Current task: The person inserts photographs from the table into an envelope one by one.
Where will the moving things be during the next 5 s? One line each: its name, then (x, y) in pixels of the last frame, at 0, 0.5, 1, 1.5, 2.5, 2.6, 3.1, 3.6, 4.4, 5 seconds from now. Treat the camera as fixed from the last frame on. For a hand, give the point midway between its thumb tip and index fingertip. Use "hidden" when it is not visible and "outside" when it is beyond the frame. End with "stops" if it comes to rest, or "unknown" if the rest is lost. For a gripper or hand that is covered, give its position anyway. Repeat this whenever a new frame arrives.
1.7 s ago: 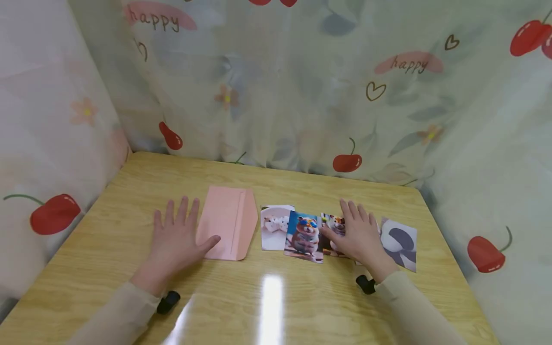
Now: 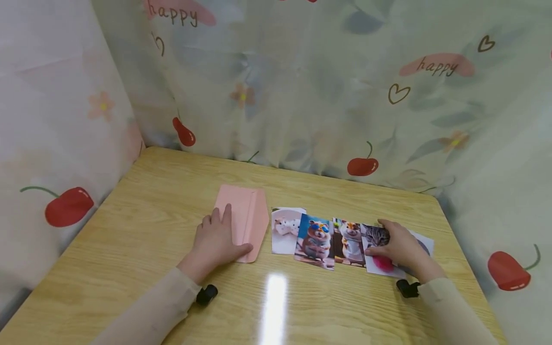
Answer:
pink envelope: (242, 223) (242, 223) (239, 223) (239, 221) (250, 207) (251, 208) (256, 206) (262, 206) (262, 204) (261, 202)
gray and white photo: (423, 247) (423, 247) (413, 253) (414, 253) (398, 224) (390, 221) (358, 205) (326, 201) (303, 209) (293, 211)
left hand: (241, 224) (238, 223) (230, 222) (226, 227) (230, 220) (231, 220) (236, 218) (242, 219) (247, 220) (246, 218)
right hand: (369, 232) (398, 228) (410, 236) (413, 234) (402, 208) (395, 205) (362, 190) (336, 192) (314, 200) (308, 199)

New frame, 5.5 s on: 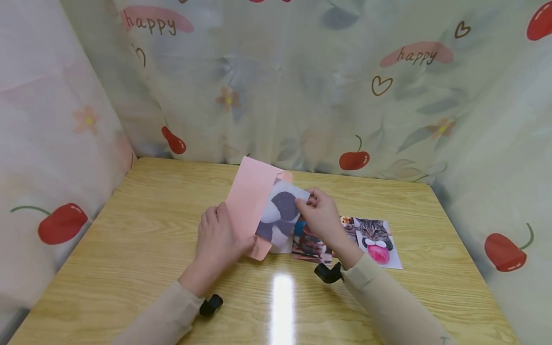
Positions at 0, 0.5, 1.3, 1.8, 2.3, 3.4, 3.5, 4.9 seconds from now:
gray and white photo: (280, 214) (278, 215) (273, 218) (267, 219) (265, 220) (258, 211) stops
right hand: (296, 197) (291, 197) (282, 200) (275, 198) (271, 202) (325, 196) (335, 199) (373, 218)

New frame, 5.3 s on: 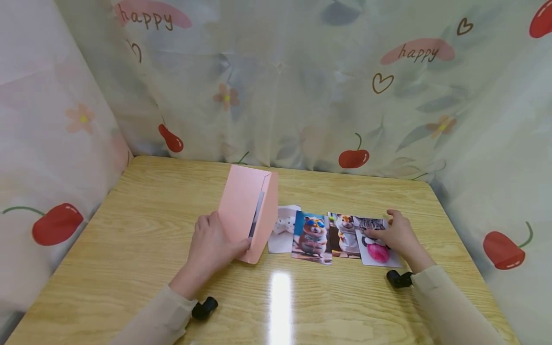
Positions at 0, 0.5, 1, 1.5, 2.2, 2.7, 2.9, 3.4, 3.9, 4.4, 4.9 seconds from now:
gray and white photo: (257, 213) (256, 214) (255, 214) (256, 214) (256, 214) (257, 215) (258, 215) (262, 218) (260, 229) hidden hidden
photo of cat with pink ball: (377, 241) (376, 242) (378, 241) (376, 231) (351, 208) (325, 205) (320, 205) (308, 199) (292, 203) (280, 218) (275, 221)
right hand: (374, 219) (376, 220) (378, 217) (375, 207) (354, 193) (333, 184) (328, 184) (319, 185) (305, 190) (290, 201) (286, 198)

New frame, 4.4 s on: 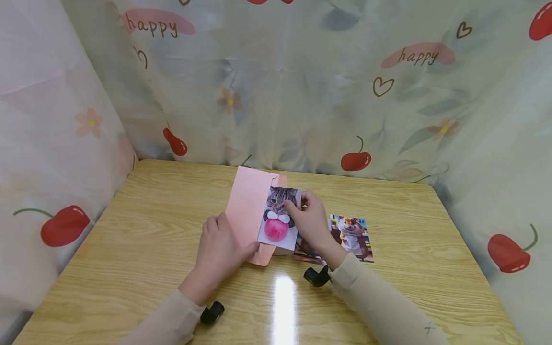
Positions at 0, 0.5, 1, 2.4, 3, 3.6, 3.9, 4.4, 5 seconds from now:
photo of cat with pink ball: (279, 218) (273, 218) (271, 220) (262, 217) stops
right hand: (292, 203) (287, 200) (280, 203) (308, 195) (347, 206) (354, 214) (352, 216) (352, 217) (356, 212)

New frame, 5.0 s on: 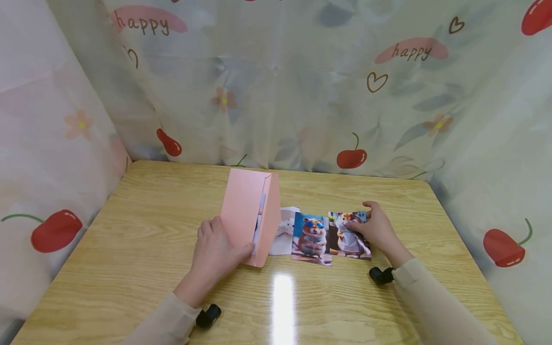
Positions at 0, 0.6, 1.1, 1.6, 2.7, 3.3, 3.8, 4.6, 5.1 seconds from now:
pink envelope: (251, 216) (252, 215) (253, 215) (256, 217) (256, 214) (257, 208) stops
photo of white hamster on dark background: (349, 235) (347, 215) (337, 200) (320, 193) (301, 194) (294, 197) (285, 211) (277, 209) (275, 215)
left hand: (238, 231) (240, 231) (240, 231) (241, 231) (241, 229) (245, 224) (246, 223) (241, 221) (245, 223)
right hand: (353, 210) (349, 202) (341, 188) (327, 182) (311, 183) (301, 187) (292, 198) (288, 198) (281, 201)

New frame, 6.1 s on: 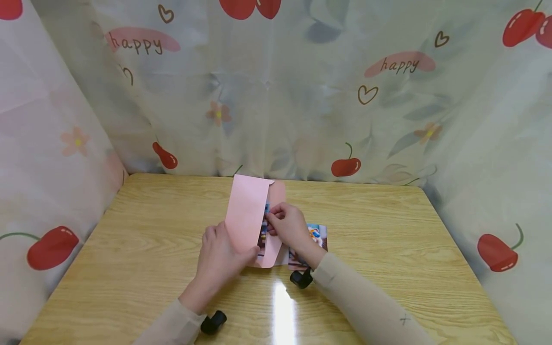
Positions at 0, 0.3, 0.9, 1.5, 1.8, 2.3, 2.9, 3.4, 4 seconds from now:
pink envelope: (253, 218) (252, 219) (246, 218) (243, 219) stops
photo of white hamster on dark background: (264, 229) (262, 229) (255, 224) stops
left hand: (243, 236) (242, 236) (236, 233) (232, 235) stops
right hand: (268, 213) (267, 213) (290, 201) (311, 213) (317, 219) (316, 223) (313, 228) (314, 231) (318, 222)

